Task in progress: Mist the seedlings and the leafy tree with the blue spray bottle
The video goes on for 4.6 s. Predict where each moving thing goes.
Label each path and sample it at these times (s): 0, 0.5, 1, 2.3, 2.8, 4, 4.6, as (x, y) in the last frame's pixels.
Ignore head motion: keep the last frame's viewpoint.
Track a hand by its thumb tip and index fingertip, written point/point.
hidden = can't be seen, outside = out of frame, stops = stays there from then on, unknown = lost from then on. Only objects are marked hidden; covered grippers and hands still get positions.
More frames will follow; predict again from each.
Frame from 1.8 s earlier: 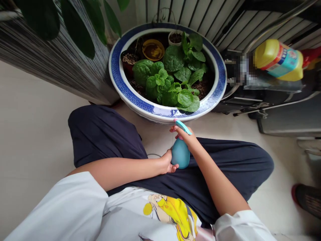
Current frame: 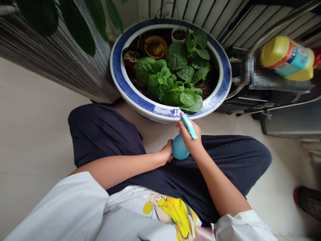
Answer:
blue spray bottle: (182, 143) (182, 141) (182, 139) (157, 128) (156, 112) (198, 143) (176, 158)
right hand: (179, 122)/(177, 127) (180, 120)/(178, 126) (179, 117)/(178, 124) (143, 110)/(142, 112) (141, 78)/(141, 83) (226, 166)/(197, 121) (165, 169)/(170, 139)

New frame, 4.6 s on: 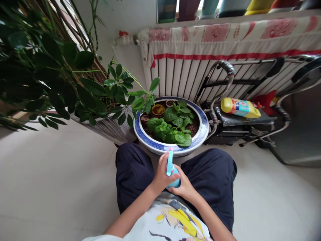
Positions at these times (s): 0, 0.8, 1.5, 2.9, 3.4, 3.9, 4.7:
blue spray bottle: (174, 175) (171, 169) (172, 167) (163, 165) (169, 159) (152, 149) (157, 155)
left hand: (180, 174)/(172, 152) (146, 114)/(144, 112) (157, 97)/(157, 98) (156, 95)/(151, 94) (154, 102)/(153, 104) (151, 109)/(155, 106) (154, 115)/(156, 107)
right hand: (169, 188)/(170, 165) (168, 182)/(173, 161) (169, 177)/(173, 159) (161, 175)/(164, 156) (167, 169)/(170, 151) (149, 157)/(152, 139) (148, 140)/(149, 131)

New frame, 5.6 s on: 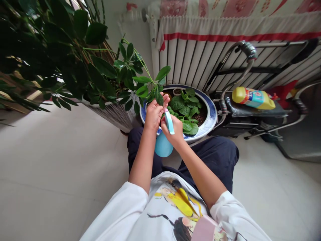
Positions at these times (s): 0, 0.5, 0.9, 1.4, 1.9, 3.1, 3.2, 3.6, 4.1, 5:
blue spray bottle: (164, 142) (168, 141) (170, 152) (173, 155) (176, 152) (174, 151) (173, 151) (174, 153) (174, 152) (172, 144)
left hand: (164, 108)/(162, 91) (164, 107)/(162, 91) (154, 87)/(158, 90) (162, 89)/(161, 85) (167, 104)/(164, 90) (155, 93)/(160, 91) (153, 88)/(158, 92) (159, 87)/(161, 91) (170, 104)/(169, 91) (162, 105)/(165, 94)
right hand: (162, 123)/(162, 124) (161, 122)/(161, 121) (164, 136)/(161, 133) (165, 141)/(162, 136) (169, 130)/(169, 130) (167, 135)/(164, 130) (167, 136)/(164, 131) (167, 140)/(164, 134) (166, 138)/(164, 133) (169, 129)/(168, 127)

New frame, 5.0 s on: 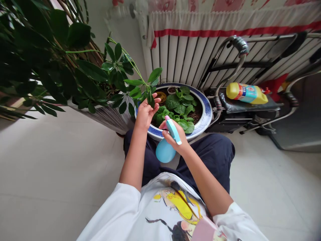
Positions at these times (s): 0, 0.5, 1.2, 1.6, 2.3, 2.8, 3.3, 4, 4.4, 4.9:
blue spray bottle: (166, 147) (167, 150) (167, 152) (167, 153) (162, 147) (161, 152) (163, 153) (165, 156) (168, 158) (169, 158)
left hand: (155, 106)/(156, 94) (156, 100)/(154, 94) (141, 94)/(153, 93) (149, 96)/(155, 94) (155, 105)/(155, 93) (147, 96)/(152, 97) (149, 99)/(150, 96) (144, 99)/(147, 93) (149, 92)/(154, 96) (161, 84)/(156, 85)
right hand: (163, 132)/(161, 129) (162, 135)/(160, 132) (161, 137)/(159, 133) (161, 137)/(159, 133) (157, 127)/(157, 129) (154, 136)/(152, 135) (156, 140)/(152, 136) (158, 142)/(153, 138) (161, 142)/(157, 138) (163, 143)/(159, 139)

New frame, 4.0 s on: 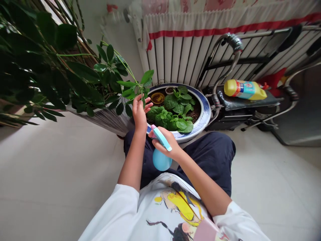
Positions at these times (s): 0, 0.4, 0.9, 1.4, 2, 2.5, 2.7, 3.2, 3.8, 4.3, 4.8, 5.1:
blue spray bottle: (162, 156) (166, 157) (167, 158) (168, 146) (161, 135) (161, 138) (166, 140) (172, 147) (172, 148) (172, 150) (170, 151) (170, 152)
left hand: (141, 101)/(143, 95) (145, 93)/(150, 97) (156, 85)/(152, 86) (155, 92)/(153, 88) (152, 99)/(148, 94) (150, 98)/(149, 95) (149, 96)/(149, 95) (145, 87)/(149, 89) (145, 89)/(150, 90) (150, 93)/(152, 87) (157, 99)/(155, 87) (155, 103)/(154, 88)
right hand: (155, 142)/(150, 138) (159, 142)/(154, 138) (160, 143)/(156, 139) (164, 128)/(163, 123) (152, 112)/(155, 117) (152, 118)/(154, 120) (158, 124)/(159, 123) (163, 131)/(163, 129) (164, 133)/(162, 130) (163, 135)/(162, 132) (161, 136)/(160, 133) (161, 137)/(159, 133)

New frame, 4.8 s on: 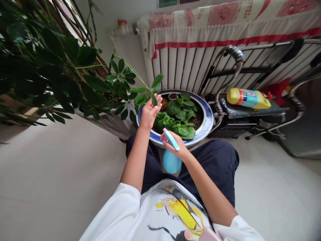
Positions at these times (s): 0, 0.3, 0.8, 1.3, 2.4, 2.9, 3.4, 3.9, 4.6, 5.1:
blue spray bottle: (172, 157) (171, 158) (171, 161) (170, 158) (178, 155) (173, 154) (168, 157) (149, 163) (152, 158) (145, 151)
left hand: (160, 106)/(158, 94) (158, 110)/(157, 95) (155, 109)/(155, 95) (150, 121)/(158, 118) (167, 165)/(168, 165) (158, 161)/(160, 155) (165, 177)/(168, 177) (141, 156)/(146, 154) (138, 117)/(136, 108) (137, 124)/(135, 110)
right hand: (163, 142)/(162, 139) (162, 143)/(161, 139) (163, 144)/(162, 141) (167, 141)/(166, 139) (178, 141)/(178, 136) (172, 140)/(172, 136) (163, 144)/(161, 140) (150, 144)/(148, 141) (146, 138)/(147, 135) (137, 128)/(139, 132)

